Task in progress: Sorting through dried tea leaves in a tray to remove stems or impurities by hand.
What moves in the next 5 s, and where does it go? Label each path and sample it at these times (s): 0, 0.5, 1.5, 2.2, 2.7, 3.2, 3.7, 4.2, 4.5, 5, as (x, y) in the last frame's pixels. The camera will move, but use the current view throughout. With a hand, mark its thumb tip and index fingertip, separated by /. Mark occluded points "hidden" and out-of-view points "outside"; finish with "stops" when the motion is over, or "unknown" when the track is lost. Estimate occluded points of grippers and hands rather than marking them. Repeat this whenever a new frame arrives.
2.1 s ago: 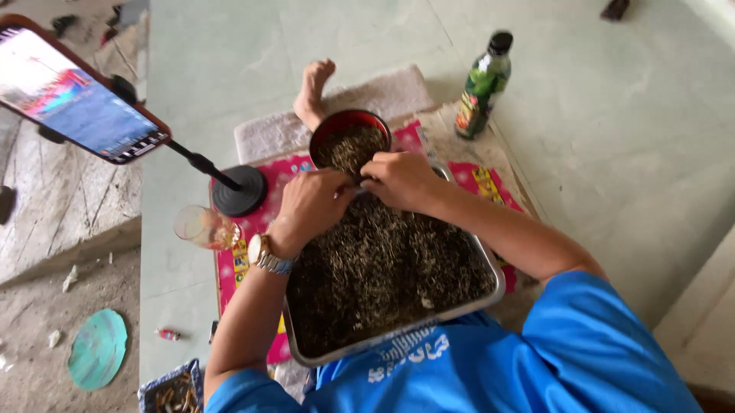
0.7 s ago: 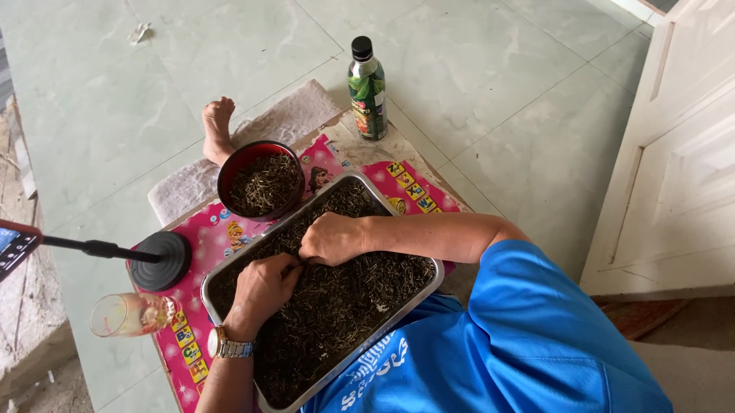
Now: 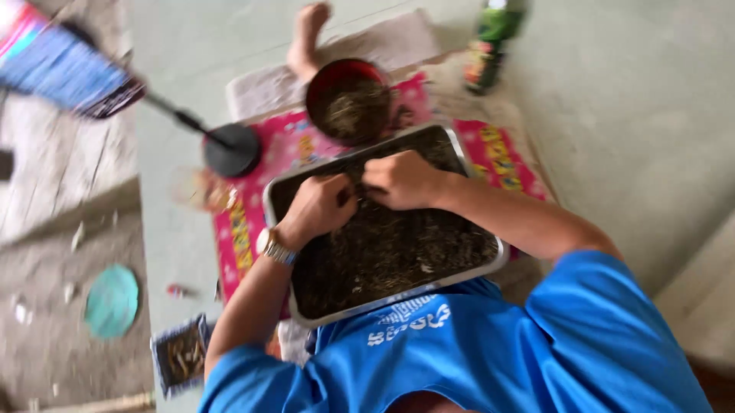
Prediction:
pinch of dried tea stems: hidden hidden hidden hidden hidden (369, 188) (370, 189) (379, 169) (354, 98) hidden
left hand: (355, 202)/(344, 197) (336, 111)/(342, 107) (350, 201)/(345, 200) (319, 95)/(323, 105) (352, 205)/(349, 199) (346, 197)/(345, 198) (340, 158)/(334, 158) (329, 147)/(327, 141) (340, 195)/(339, 185) (356, 202)/(353, 198)
right hand: (371, 194)/(376, 185) (356, 106)/(346, 100) (368, 188)/(371, 186) (349, 98)/(332, 79) (367, 199)/(368, 192) (367, 189)/(366, 187) (368, 191)/(369, 188) (363, 170)/(363, 170) (355, 103)/(348, 92) (376, 195)/(375, 188)

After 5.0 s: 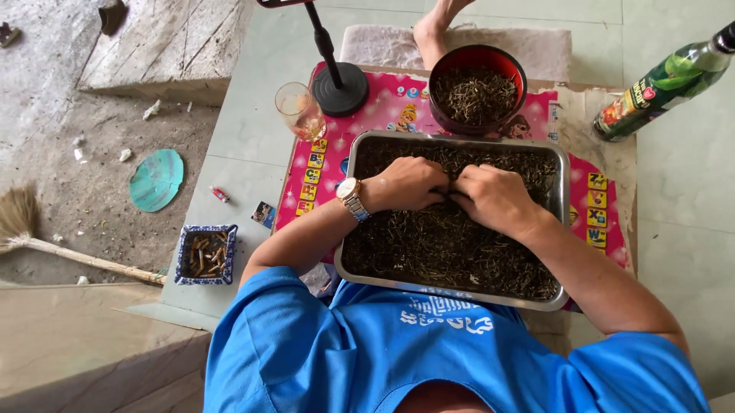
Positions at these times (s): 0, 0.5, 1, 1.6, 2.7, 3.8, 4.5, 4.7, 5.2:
left hand: (439, 197)/(437, 192) (435, 189)/(431, 186) (471, 109)/(468, 109) (433, 195)/(434, 184) (439, 184)/(435, 179) (459, 154)/(456, 148) (438, 186)/(431, 184) (436, 185)/(431, 183) (436, 195)/(437, 192)
right hand: (459, 198)/(461, 191) (456, 194)/(459, 193) (453, 197)/(459, 197) (455, 186)/(454, 185) (459, 175)/(460, 161) (453, 200)/(458, 197) (467, 157)/(465, 162) (487, 85)/(479, 75) (455, 202)/(458, 192)

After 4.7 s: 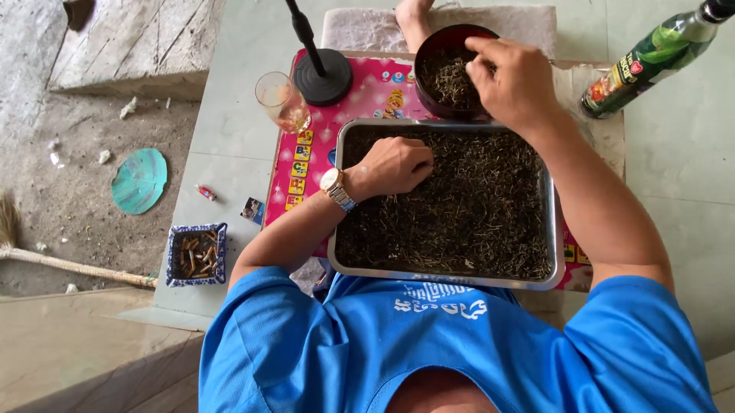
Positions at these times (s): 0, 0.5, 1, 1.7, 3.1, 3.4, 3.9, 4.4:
left hand: (427, 169)/(421, 167) (426, 179)/(428, 176) (423, 162)/(416, 158) (423, 158)/(424, 159) (445, 148)/(435, 152) (403, 191)/(403, 180) (421, 189)/(421, 185) (424, 196)/(423, 187)
right hand: (475, 62)/(467, 52) (446, 185)/(448, 175) (447, 173)/(450, 169) (464, 94)/(464, 96) (379, 298)/(387, 268) (439, 208)/(450, 189) (435, 195)/(440, 188) (442, 181)/(444, 180)

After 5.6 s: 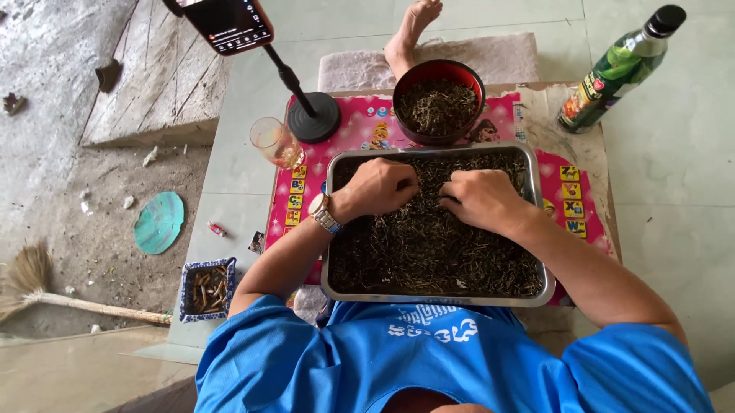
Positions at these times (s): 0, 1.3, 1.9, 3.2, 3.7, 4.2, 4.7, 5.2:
left hand: (413, 190)/(406, 186) (402, 199)/(400, 193) (402, 197)/(400, 194) (402, 200)/(404, 193) (400, 200)/(404, 198) (436, 131)/(437, 125) (396, 205)/(395, 199) (399, 200)/(398, 196)
right hand: (445, 202)/(449, 194) (435, 158)/(439, 143) (431, 202)/(431, 198) (430, 207)/(433, 198) (428, 204)/(431, 198) (429, 206)/(431, 201) (432, 191)/(438, 193) (440, 141)/(438, 129)

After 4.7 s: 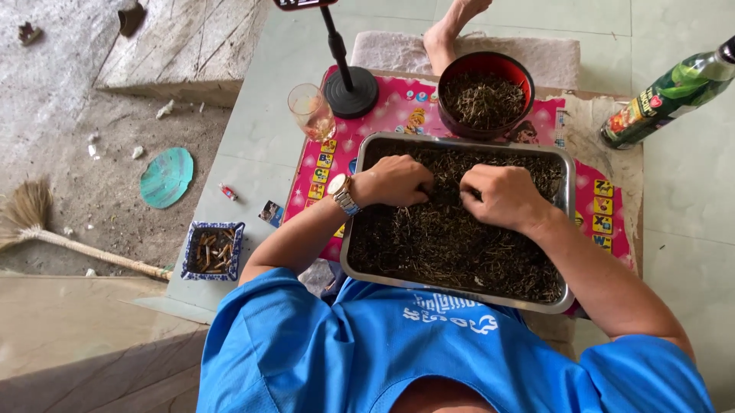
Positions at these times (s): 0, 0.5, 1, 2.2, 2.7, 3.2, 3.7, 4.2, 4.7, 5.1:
left hand: (423, 198)/(422, 192) (427, 193)/(427, 189) (432, 196)/(431, 192) (428, 194)/(431, 185) (432, 193)/(428, 191) (491, 88)/(490, 88) (430, 194)/(431, 188) (431, 193)/(432, 189) (432, 203)/(436, 197) (436, 196)/(436, 191)
right hand: (462, 188)/(468, 191) (479, 137)/(478, 125) (656, 338)/(671, 348) (555, 245)/(572, 263) (458, 198)/(461, 187) (459, 199)/(461, 189) (455, 205)/(457, 194) (454, 213)/(463, 201) (462, 195)/(465, 194) (493, 117)/(490, 112)

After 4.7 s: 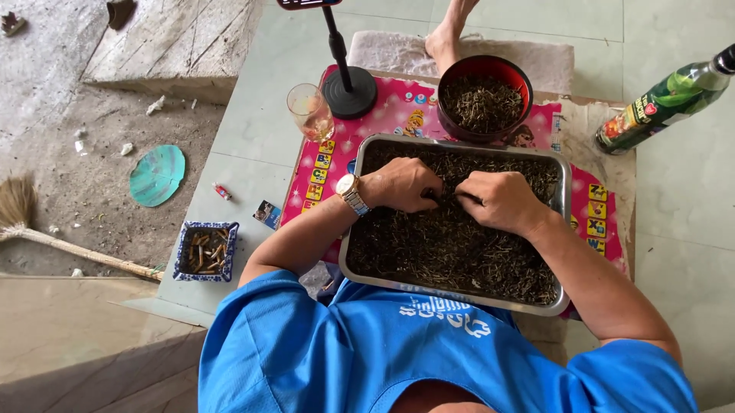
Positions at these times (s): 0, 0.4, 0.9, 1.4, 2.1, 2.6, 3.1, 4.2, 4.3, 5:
left hand: (430, 205)/(434, 198) (434, 198)/(434, 193) (433, 201)/(432, 196) (440, 189)/(434, 183) (430, 192)/(426, 186) (431, 197)/(435, 190) (431, 196)/(430, 187) (427, 168)/(425, 169) (422, 189)/(422, 184) (441, 176)/(432, 180)
right hand: (460, 196)/(463, 195) (491, 119)/(488, 114) (457, 202)/(457, 193) (461, 199)/(461, 194) (485, 112)/(485, 99) (454, 205)/(457, 197) (463, 193)/(465, 188) (461, 177)/(459, 179) (475, 156)/(470, 156) (456, 207)/(458, 200)

